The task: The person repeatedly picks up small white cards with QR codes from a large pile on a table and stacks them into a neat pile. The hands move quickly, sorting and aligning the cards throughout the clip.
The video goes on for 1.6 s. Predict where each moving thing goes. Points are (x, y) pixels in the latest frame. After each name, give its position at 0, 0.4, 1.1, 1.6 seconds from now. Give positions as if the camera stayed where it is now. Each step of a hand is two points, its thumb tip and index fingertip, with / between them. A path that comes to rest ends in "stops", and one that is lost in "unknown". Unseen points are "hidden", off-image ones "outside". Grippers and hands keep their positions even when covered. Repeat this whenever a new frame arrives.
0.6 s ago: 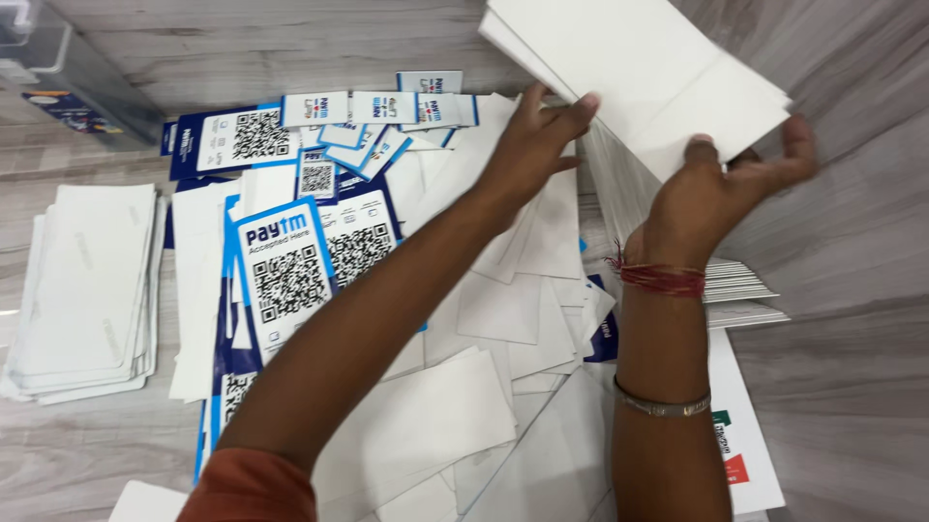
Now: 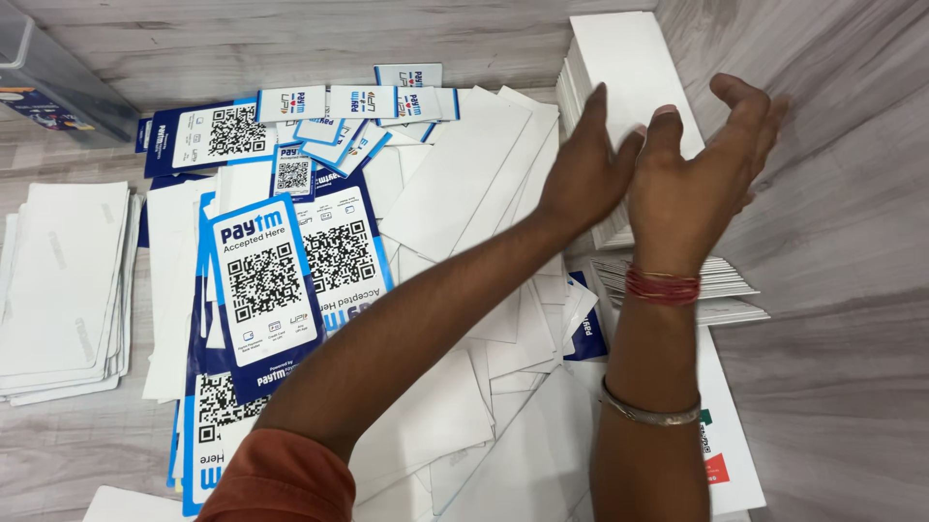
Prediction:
bunch of white cards: (636, 104) (656, 129) stops
pair of white cards: (486, 171) (486, 171) (481, 188) (462, 152)
left hand: (635, 143)/(592, 97) (555, 182)/(558, 117) (450, 280)/(426, 204) (444, 277)/(437, 220)
right hand: (657, 123)/(706, 94) (565, 135)/(583, 125) (512, 169)/(555, 152) (461, 149)/(466, 170)

